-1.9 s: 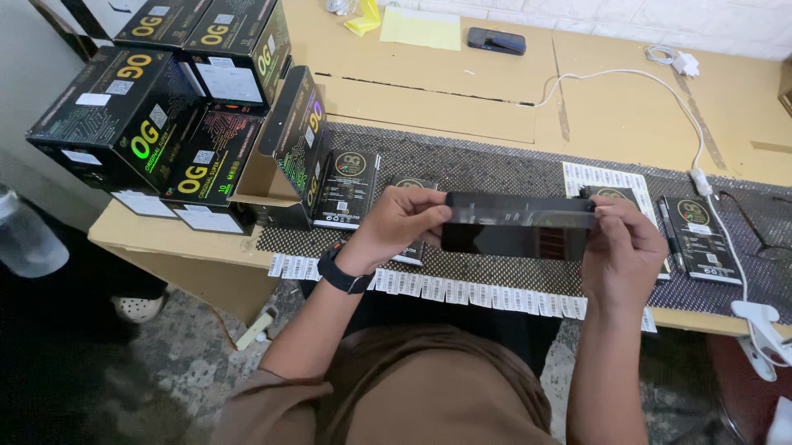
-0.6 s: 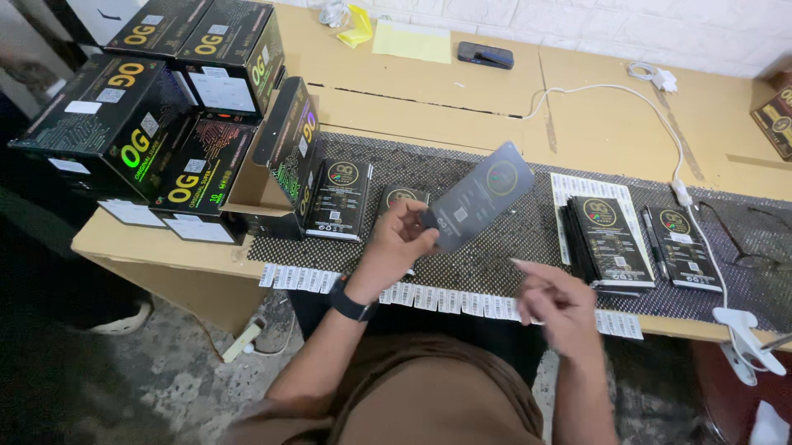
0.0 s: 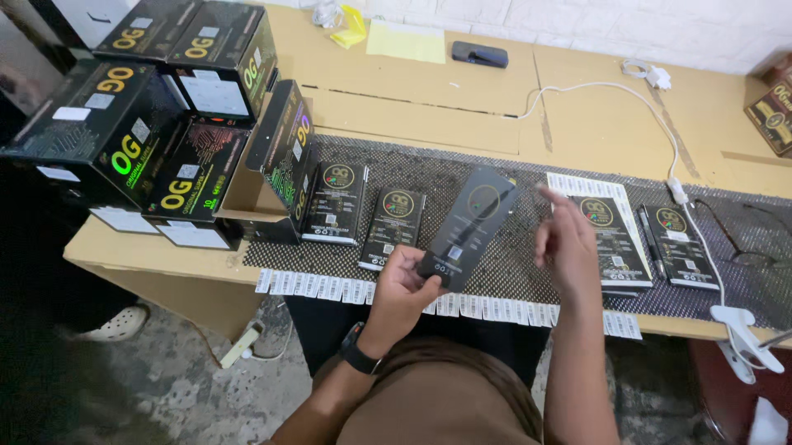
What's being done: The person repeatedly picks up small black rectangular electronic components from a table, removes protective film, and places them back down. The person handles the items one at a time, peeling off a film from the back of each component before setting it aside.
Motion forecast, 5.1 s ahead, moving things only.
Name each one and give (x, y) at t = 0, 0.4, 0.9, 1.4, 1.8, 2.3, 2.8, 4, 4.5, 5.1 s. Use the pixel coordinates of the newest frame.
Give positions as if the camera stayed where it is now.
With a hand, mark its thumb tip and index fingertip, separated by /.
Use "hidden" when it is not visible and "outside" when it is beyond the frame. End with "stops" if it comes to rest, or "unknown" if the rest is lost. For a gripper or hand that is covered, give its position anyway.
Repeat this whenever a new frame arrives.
phone screen with orange flex cable: (470, 229) (461, 222) (473, 227) (479, 233) (499, 240) (507, 242) (487, 252) (485, 271) stops
left hand: (439, 278)/(429, 264) (448, 278)/(428, 261) (453, 285)/(434, 269) (454, 288)/(435, 270) (454, 277)/(461, 261) (432, 263)/(471, 264) (472, 275)/(465, 222) (460, 316)/(459, 319) (462, 318)/(459, 317) (455, 317)/(454, 315)
right hand: (560, 210)/(540, 188) (448, 285)/(448, 271) (468, 263)/(453, 259) (519, 256)/(471, 244) (484, 274)/(483, 261) (494, 274)/(493, 263) (478, 283)/(474, 270) (546, 229)/(513, 223) (527, 237)/(524, 254) (508, 269)/(496, 253)

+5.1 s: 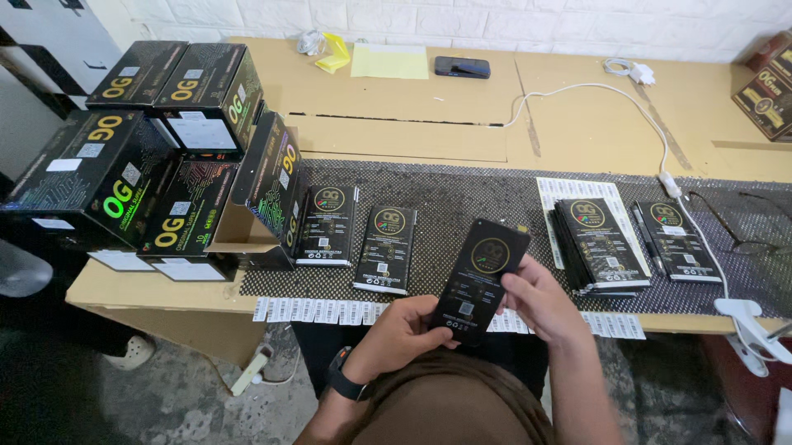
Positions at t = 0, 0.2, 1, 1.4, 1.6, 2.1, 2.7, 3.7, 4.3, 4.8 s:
phone screen with orange flex cable: (480, 279) (479, 280) (475, 271) (469, 261) (448, 249) (430, 255) (442, 270) (433, 274) stops
white barcode sticker: hidden hidden hidden hidden hidden (639, 324) (639, 329) (421, 267) (414, 276) (418, 271)
left hand: (453, 333)/(451, 331) (453, 331)/(455, 329) (455, 326)/(457, 294) (445, 301)/(446, 262) (444, 295)/(448, 246) (433, 314)/(457, 262) (447, 334)/(465, 281) (438, 338)/(442, 297) (425, 337)/(434, 276) (433, 343)/(451, 298)
right hand: (502, 281)/(491, 265) (479, 308)/(475, 296) (470, 309)/(463, 304) (459, 299)/(451, 282) (438, 314)/(444, 261) (518, 351)/(504, 344) (651, 343)/(640, 341) (424, 271)/(445, 246) (416, 275)/(435, 262) (443, 250)/(492, 205)

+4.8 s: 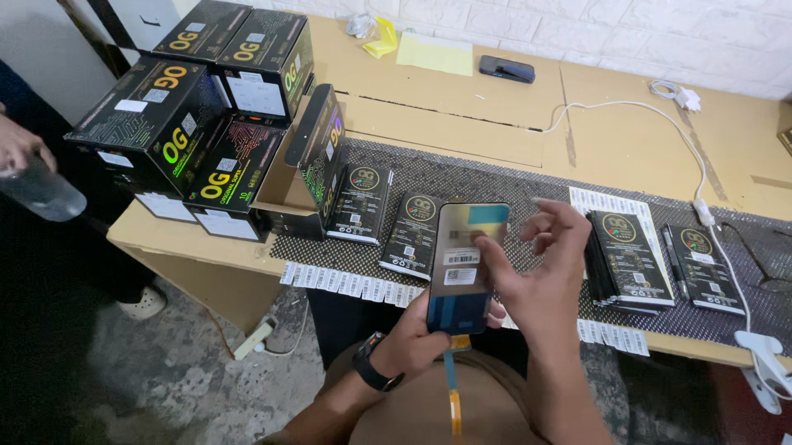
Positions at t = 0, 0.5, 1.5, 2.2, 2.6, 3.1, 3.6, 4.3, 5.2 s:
phone screen with orange flex cable: (467, 267) (468, 265) (498, 256) (536, 256) (547, 259) (592, 274) (595, 277) (535, 267) hidden
black OG packaging sleeve: (413, 235) (413, 235) (413, 235) (440, 258) (435, 259) (458, 281) (459, 291) (485, 292) (577, 246)
left hand: (459, 332)/(483, 291) (463, 332)/(487, 279) (486, 309)/(485, 247) (445, 293)/(442, 271) (448, 286)/(437, 238) (446, 320)/(467, 244) (445, 318)/(476, 258) (496, 333)/(484, 245) (570, 299)/(537, 222)
right hand: (485, 242)/(541, 204) (498, 269)/(566, 212) (486, 286)/(484, 254) (521, 283)/(530, 265) (532, 289)/(543, 270) (568, 307)/(588, 284) (569, 311)/(589, 286) (513, 304)/(526, 270) (580, 296)/(605, 263)

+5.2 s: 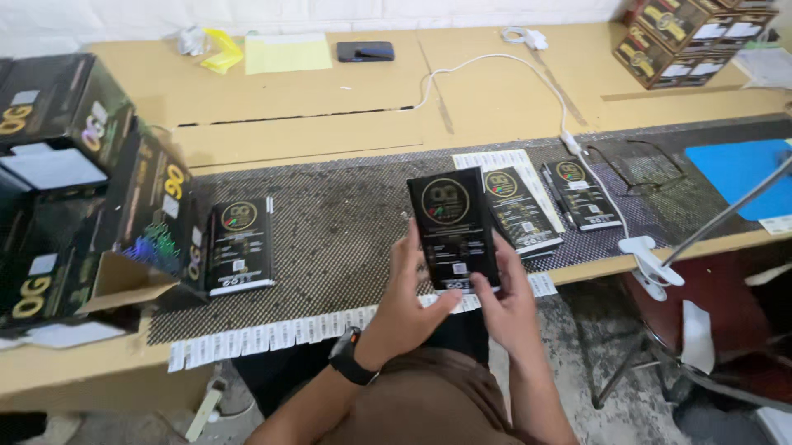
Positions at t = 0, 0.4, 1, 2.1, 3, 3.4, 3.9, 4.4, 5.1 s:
black OG packaging sleeve: (453, 230) (521, 201) (508, 217) stops
black OG packaging sleeve: (240, 246) (240, 246) (240, 246) (331, 278) (382, 315) (323, 285) (319, 263) (301, 272) (301, 272)
phone screen with orange flex cable: hidden hidden hidden hidden hidden (467, 252) (471, 252) (441, 292) (361, 207)
left hand: (459, 286)/(413, 216) (528, 291)/(514, 243) (393, 298)/(381, 263) (330, 322)/(307, 270) (352, 347)/(360, 306) (325, 335)/(305, 267) (341, 309)/(340, 284) (381, 301)/(421, 284) (381, 304)/(349, 220)
right hand: (475, 273)/(489, 233) (536, 213)/(545, 197) (555, 244)/(556, 238) (404, 286)/(399, 275) (437, 305)/(430, 314) (513, 253)/(498, 244) (520, 254)/(502, 233) (470, 237)/(475, 259) (401, 309)/(389, 292)

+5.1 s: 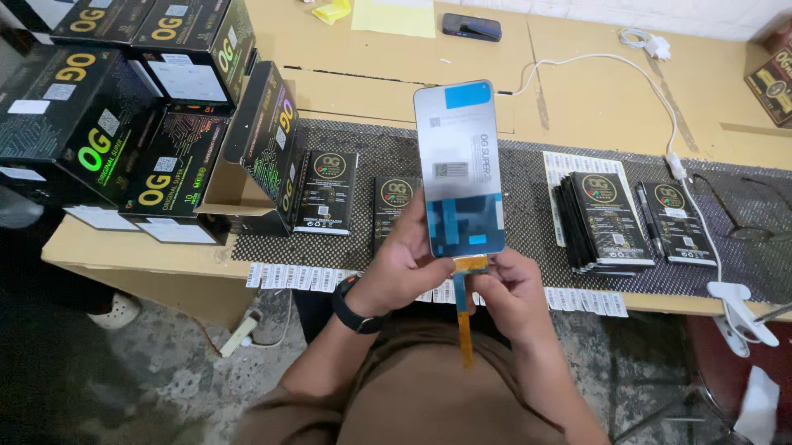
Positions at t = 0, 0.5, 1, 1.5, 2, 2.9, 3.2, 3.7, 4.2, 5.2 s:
phone screen with orange flex cable: (459, 171) (468, 183) (472, 187) (477, 191) (434, 162) (458, 186) (464, 189) (464, 190) (463, 193) (488, 213)
left hand: (459, 269)/(445, 180) (452, 239)/(443, 183) (471, 252)/(465, 188) (473, 251)/(462, 191) (434, 207)/(438, 159) (456, 230)/(453, 179) (461, 238)/(462, 191) (461, 240)/(464, 196) (460, 242)/(459, 195) (482, 289)/(472, 208)
right hand: (473, 281)/(463, 262) (485, 267)/(477, 298) (459, 285)/(460, 280) (468, 285)/(471, 286) (446, 310)/(440, 305) (470, 300)/(473, 288) (475, 300)/(475, 291) (474, 302)/(473, 292) (475, 300)/(470, 296) (493, 244)/(493, 239)

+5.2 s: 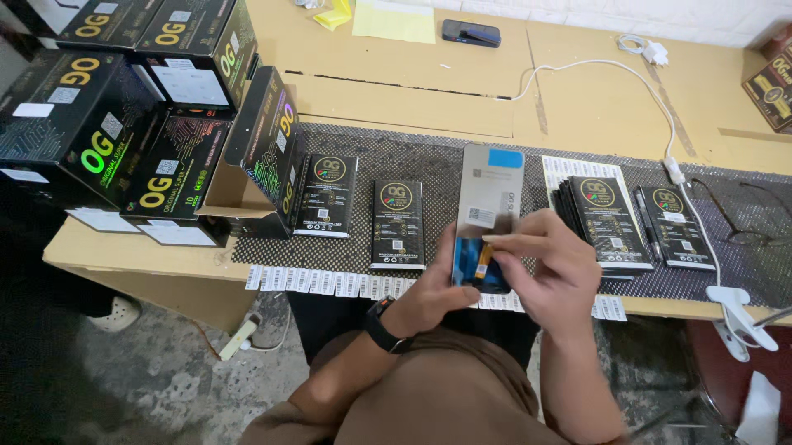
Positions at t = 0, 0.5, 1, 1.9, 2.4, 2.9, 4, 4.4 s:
phone screen with orange flex cable: (488, 219) (491, 227) (486, 223) (444, 202) (455, 232) (486, 278) (475, 230) (495, 228)
left hand: (482, 294)/(473, 213) (491, 283)/(491, 230) (485, 281)/(483, 224) (461, 259)/(438, 192) (448, 295)/(470, 218) (463, 336)/(503, 265) (462, 292)/(452, 205) (482, 300)/(492, 258)
right hand: (493, 249)/(493, 244) (514, 223)/(506, 222) (503, 214)/(509, 230) (453, 275)/(480, 232) (463, 313)/(450, 299) (512, 259)/(505, 244) (484, 222)/(519, 161) (500, 206)/(501, 167)

